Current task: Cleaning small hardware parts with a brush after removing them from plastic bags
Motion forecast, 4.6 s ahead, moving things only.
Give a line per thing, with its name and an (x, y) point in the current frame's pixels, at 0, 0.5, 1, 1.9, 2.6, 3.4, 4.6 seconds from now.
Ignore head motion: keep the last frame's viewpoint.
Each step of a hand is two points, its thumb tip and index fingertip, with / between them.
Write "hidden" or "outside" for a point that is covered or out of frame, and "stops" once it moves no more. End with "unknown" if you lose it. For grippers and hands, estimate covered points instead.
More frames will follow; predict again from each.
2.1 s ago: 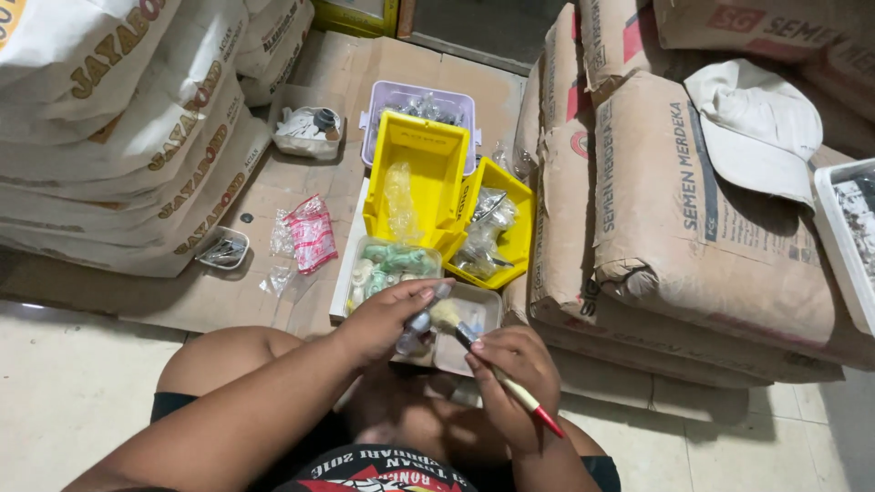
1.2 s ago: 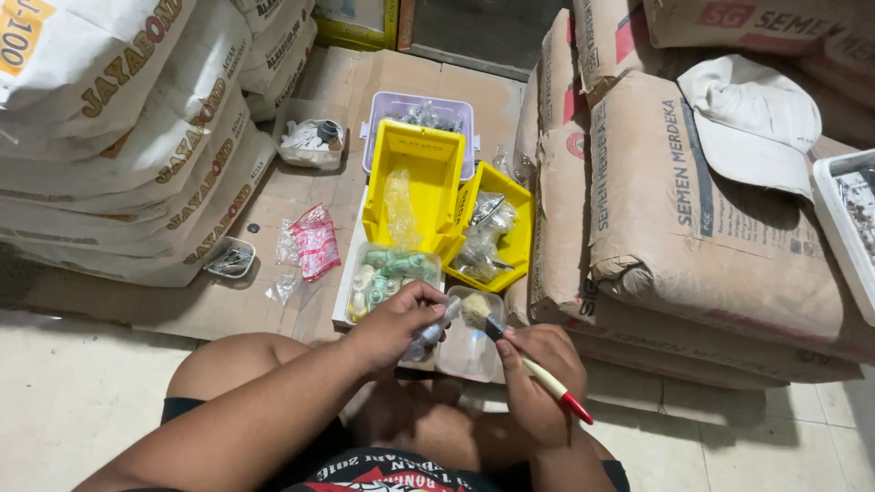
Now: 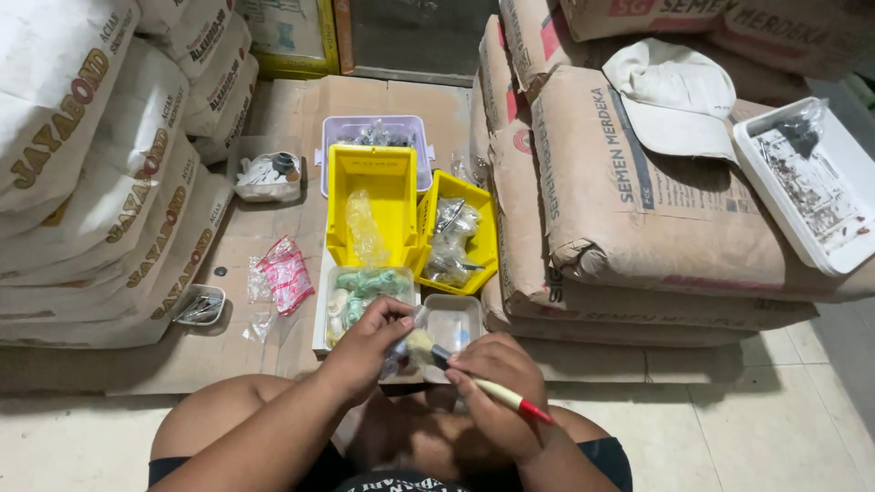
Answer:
paintbrush with cream handle and red tip: (479, 381) (498, 365) (470, 365) (472, 348) (459, 352) (452, 361) (448, 383)
metal hardware part in clear plastic bag: (402, 350) (404, 349) (392, 341) (387, 341) (383, 339) (389, 330) (393, 344)
left hand: (412, 321)/(413, 317) (413, 322)/(413, 320) (400, 314)/(405, 310) (393, 314)/(397, 311) (386, 316)/(389, 312) stops
right hand: (448, 371)/(448, 370) (468, 349)/(467, 350) (439, 357)/(438, 352) (440, 336)/(443, 333) (427, 344)/(428, 338) (421, 355)/(420, 350) (417, 370)/(419, 366)

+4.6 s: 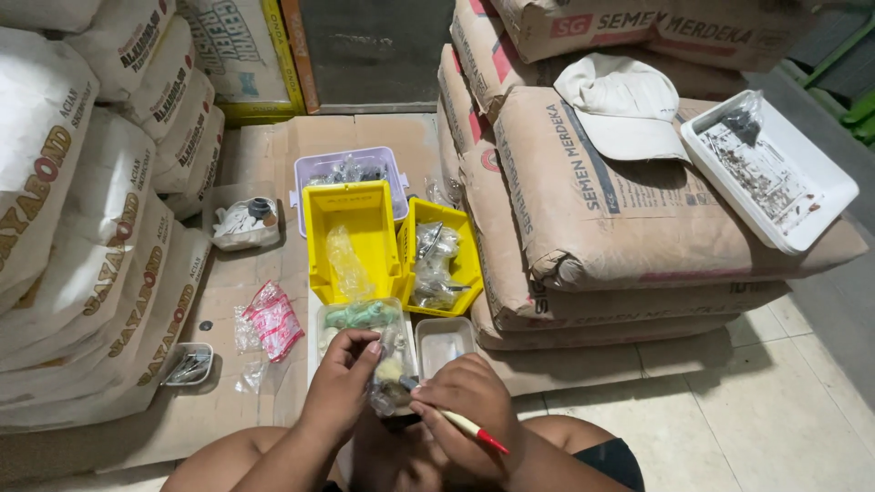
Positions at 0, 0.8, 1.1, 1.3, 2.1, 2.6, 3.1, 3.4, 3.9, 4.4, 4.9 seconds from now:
paintbrush with cream handle and red tip: (444, 411) (432, 414) (455, 370) (453, 374) (461, 373) (463, 371) (461, 369) (459, 369) (465, 367) (461, 374) (457, 382)
left hand: (376, 346)/(379, 341) (371, 341)/(377, 333) (378, 349)/(385, 344) (377, 347)/(385, 342) (381, 350)/(389, 346) (383, 350)/(391, 346) (383, 350)/(391, 346) (383, 349)/(391, 346) (382, 349)/(390, 346) (377, 342)/(387, 339) (384, 336)/(395, 331)
right hand: (413, 402)/(414, 398) (402, 412)/(399, 407) (425, 363)/(427, 357) (424, 368)/(424, 365) (431, 364)/(430, 361) (431, 364)/(432, 359) (431, 361)/(430, 356) (430, 361)/(429, 356) (435, 359)/(434, 356) (430, 368)/(431, 360) (426, 378)/(428, 371)

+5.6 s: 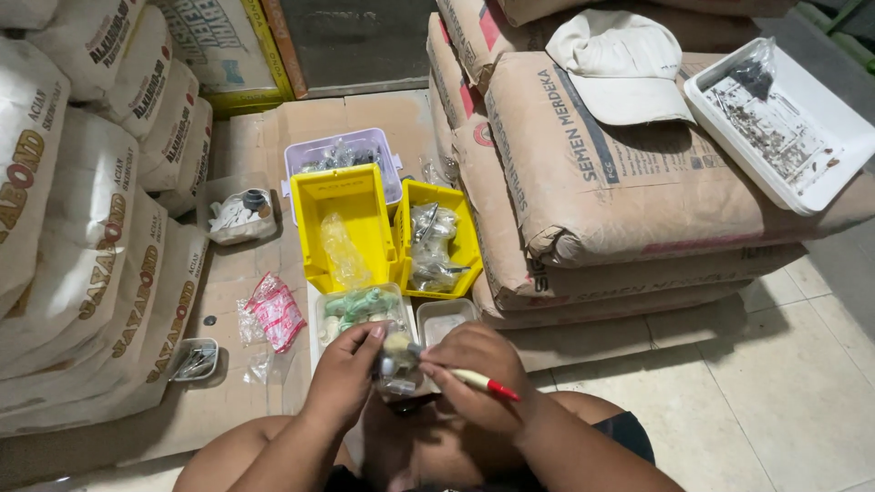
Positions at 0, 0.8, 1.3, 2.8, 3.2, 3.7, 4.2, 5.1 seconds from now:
paintbrush with cream handle and red tip: (453, 370) (451, 372) (474, 347) (474, 350) (468, 357) (475, 367) (471, 363) (492, 398)
metal hardware part in clear plastic bag: (394, 365) (379, 348) (382, 345) (382, 353) (378, 355) (384, 358) (384, 367) (384, 327)
left hand: (381, 329)/(394, 325) (403, 357)/(387, 320) (401, 352)/(389, 325) (377, 359)/(392, 334) (389, 363)/(390, 335) (392, 349)/(388, 320) (386, 355)/(389, 327) (393, 333)/(384, 299)
right hand: (423, 369)/(422, 362) (423, 365)/(424, 361) (447, 337)/(447, 334) (450, 345)/(452, 342) (442, 356)/(446, 353) (447, 360)/(448, 356) (449, 354)/(451, 352) (469, 385)/(473, 377)

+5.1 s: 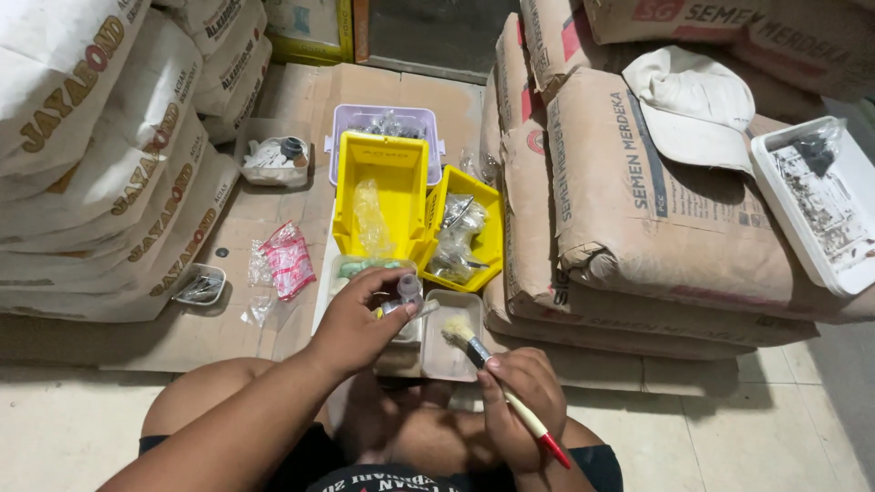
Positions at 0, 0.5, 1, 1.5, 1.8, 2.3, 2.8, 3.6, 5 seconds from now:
paintbrush with cream handle and red tip: (505, 391) (487, 374) (515, 371) (526, 369) (529, 375) (509, 381) (503, 380) (463, 356) (504, 364)
metal hardware part in clear plastic bag: (406, 299) (403, 321) (412, 332) (429, 336) (427, 351) (414, 327) (404, 323) (392, 302) (409, 310)
left hand: (413, 307)/(413, 272) (399, 346)/(401, 327) (405, 352)/(423, 323) (422, 335)/(433, 302) (423, 321)/(444, 303) (427, 344)/(433, 306) (414, 341)/(422, 298) (399, 319)/(395, 283) (426, 323)/(417, 299)
right hand: (483, 374)/(490, 366) (464, 360)/(465, 344) (490, 354)/(494, 338) (497, 357)/(501, 346) (497, 358)/(501, 351) (476, 365)/(482, 360) (475, 364)/(478, 358) (435, 349)/(440, 348) (476, 353)/(486, 355)

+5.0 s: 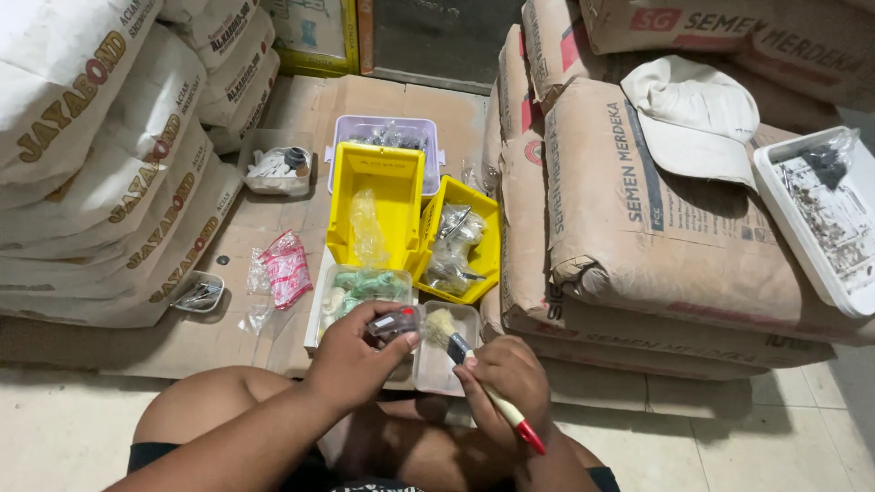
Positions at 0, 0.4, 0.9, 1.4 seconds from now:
paintbrush with cream handle and red tip: (485, 383) (469, 373) (444, 371) (462, 382)
metal hardware part in clear plastic bag: (395, 324) (380, 320) stops
left hand: (413, 338)/(404, 312) (378, 313)/(371, 305) (375, 318)/(369, 303) (376, 328)/(368, 293)
right hand: (457, 371)/(467, 372) (447, 361)/(454, 355) (418, 361)/(427, 358) (438, 363)/(447, 365)

